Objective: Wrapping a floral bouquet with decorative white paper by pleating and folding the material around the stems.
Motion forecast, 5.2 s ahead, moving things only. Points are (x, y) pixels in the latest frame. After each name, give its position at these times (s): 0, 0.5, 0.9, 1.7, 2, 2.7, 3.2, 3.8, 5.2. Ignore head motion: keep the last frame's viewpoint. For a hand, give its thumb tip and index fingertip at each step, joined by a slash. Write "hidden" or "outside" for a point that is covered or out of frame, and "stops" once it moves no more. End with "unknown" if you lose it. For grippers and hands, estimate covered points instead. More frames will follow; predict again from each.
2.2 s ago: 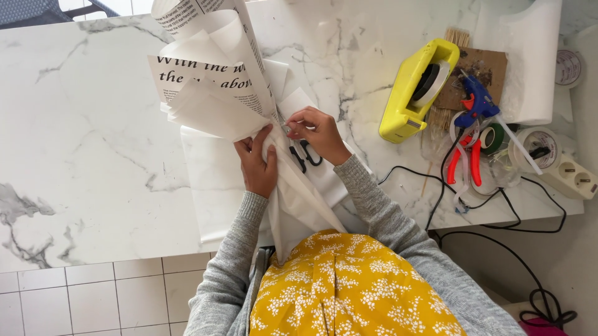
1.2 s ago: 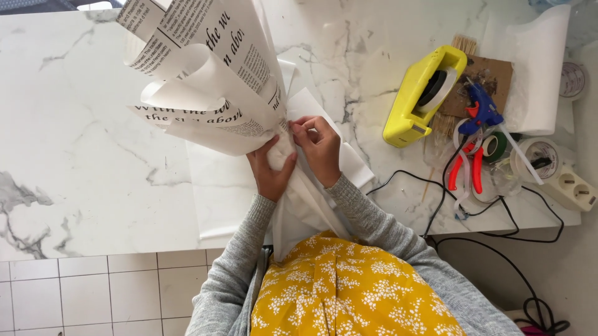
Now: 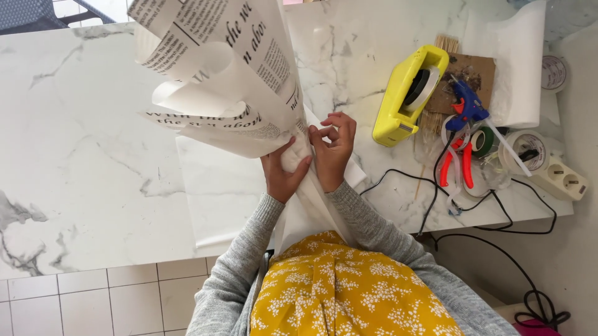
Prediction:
bouquet wrapped in white and newsprint paper: (252, 105) (252, 101) (257, 96) (297, 70) (297, 72) (291, 81) stops
translucent white wrapping paper sheet: (227, 191) (227, 191) (227, 191) (227, 191) (227, 191) (227, 191) (224, 185) (170, 176) (207, 169)
black-handled scissors: (272, 119) (272, 119) (272, 119) (272, 119) (272, 119) (272, 119) (281, 140) (299, 138) (299, 140)
translucent white wrapping paper sheet: hidden hidden hidden (293, 185) (293, 185) (293, 185) (289, 175) (286, 167) (272, 174)
left hand: (311, 156)/(289, 136) (310, 156)/(289, 135) (310, 152)/(290, 129) (301, 132)/(306, 113) (317, 125)/(328, 104) (302, 139)/(298, 114) (289, 235)/(291, 191) (251, 177)/(243, 157) (218, 160)/(194, 136)
right hand: (314, 125)/(322, 126) (315, 129)/(309, 123) (315, 125)/(310, 122) (334, 116)/(339, 100) (353, 162)/(359, 169) (339, 192)/(349, 178) (292, 173)/(280, 152) (300, 166)/(298, 145) (279, 138)/(268, 124)

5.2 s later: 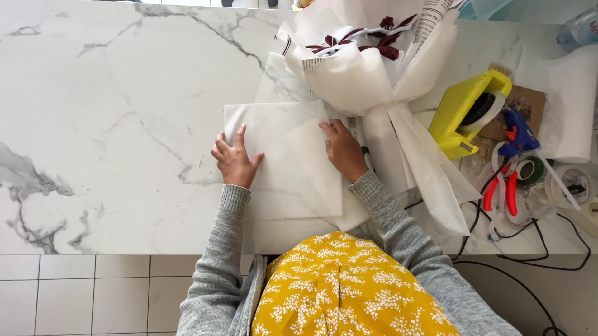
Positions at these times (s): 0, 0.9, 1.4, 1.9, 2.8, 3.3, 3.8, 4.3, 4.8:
translucent white wrapping paper sheet: (283, 161) (302, 158) (301, 156) (303, 162) (308, 161) (306, 160) (304, 162) (304, 165) (309, 163)
left hand: (261, 156)/(242, 128) (270, 156)/(273, 129) (273, 149)/(272, 131) (288, 146)/(284, 125) (293, 134)/(298, 120) (291, 135)/(295, 119) (290, 137)/(294, 120) (300, 132)/(305, 113) (314, 134)/(306, 112)
right hand: (328, 142)/(320, 126) (315, 136)/(311, 118) (318, 138)/(315, 116) (316, 138)/(313, 117) (317, 137)/(311, 121) (314, 137)/(308, 119) (310, 137)/(304, 120) (309, 141)/(307, 123) (329, 182)/(322, 180)

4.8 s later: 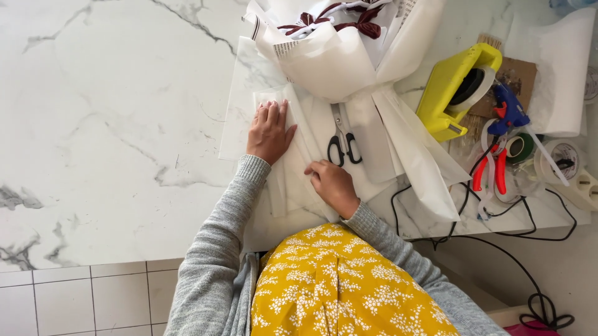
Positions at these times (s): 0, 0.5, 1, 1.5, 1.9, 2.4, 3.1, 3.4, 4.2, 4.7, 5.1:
translucent white wrapping paper sheet: (292, 159) (293, 157) (296, 177) (295, 178) (296, 179) (295, 180) (296, 179) (297, 180) (295, 183) (290, 188) (291, 187)
left hand: (296, 124)/(286, 102) (297, 126)/(284, 102) (303, 151)/(293, 126) (298, 150)/(294, 125) (297, 149)/(294, 127) (294, 149)/(291, 128) (300, 150)/(298, 128) (301, 150)/(299, 128) (305, 157)/(305, 133) stops
right hand: (315, 175)/(307, 174) (306, 162)/(313, 143) (312, 186)/(309, 160) (306, 169)/(294, 143) (309, 168)/(298, 143) (309, 166)/(294, 143) (312, 166)/(301, 146) (313, 165)/(301, 147) (306, 179)/(306, 158) (446, 148)/(450, 140) (459, 136)/(456, 134)

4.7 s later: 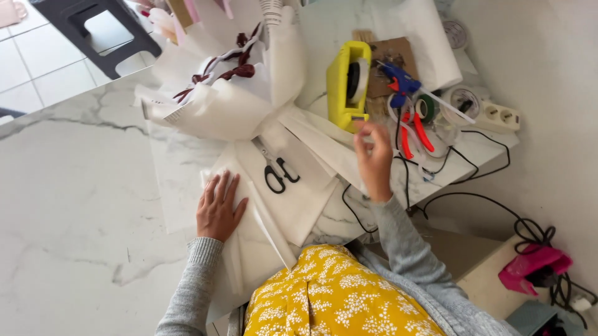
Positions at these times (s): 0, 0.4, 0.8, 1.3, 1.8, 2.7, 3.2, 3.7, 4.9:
right hand: (353, 137)/(353, 129) (360, 122)/(359, 121) (362, 124)/(359, 126) (358, 132)/(361, 132) (233, 168)/(220, 169) (224, 170)/(209, 157) (219, 167)/(231, 162) (236, 166)/(236, 167) (356, 132)/(356, 129)

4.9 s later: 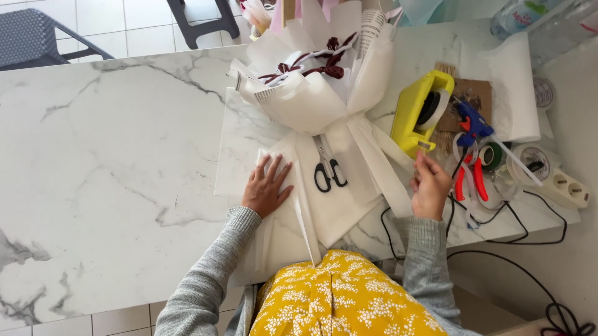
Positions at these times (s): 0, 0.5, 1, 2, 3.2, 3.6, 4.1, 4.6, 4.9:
translucent white wrapping paper sheet: (284, 207) (283, 209) (283, 207) (289, 212) (291, 213) (292, 213) (289, 210) (331, 197) (345, 199)
left hand: (291, 186)/(291, 163) (291, 186)/(290, 164) (291, 186)/(291, 163) (297, 195)/(295, 171) (296, 193)/(292, 172) (295, 192)/(293, 169) (280, 167)/(253, 147) (346, 146)/(336, 136) (357, 148)/(347, 141)
right hand: (419, 156)/(419, 153) (418, 149)/(423, 152) (423, 156)/(428, 155) (287, 159)/(272, 161) (290, 165)/(284, 164) (294, 160)/(289, 142) (291, 158)/(295, 158) (338, 146)/(343, 145) (355, 144)/(356, 146)

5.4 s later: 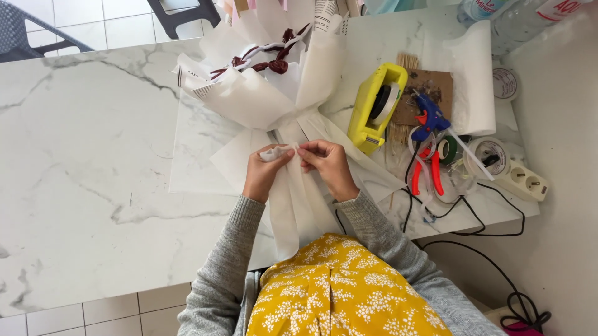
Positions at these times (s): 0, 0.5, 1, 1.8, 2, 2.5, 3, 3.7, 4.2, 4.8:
translucent white wrapping paper sheet: (295, 198) (292, 192) (300, 189) (306, 183) (303, 185) (285, 186) stops
left hand: (302, 151)/(294, 146) (285, 143)/(277, 133) (288, 136)/(264, 133) (304, 143)/(306, 125) (305, 146)/(304, 127) (290, 147)/(290, 128) (290, 151)/(293, 130) (301, 160)/(294, 129) (300, 162)/(293, 133) (296, 162)/(293, 133)
right hand: (296, 151)/(300, 151) (326, 168)/(323, 138) (315, 141)/(307, 127) (308, 131)/(313, 132) (309, 149)/(315, 142) (298, 160)/(297, 153) (294, 183)/(307, 183) (305, 220)/(305, 218) (386, 132)/(376, 133) (370, 163)/(372, 151)

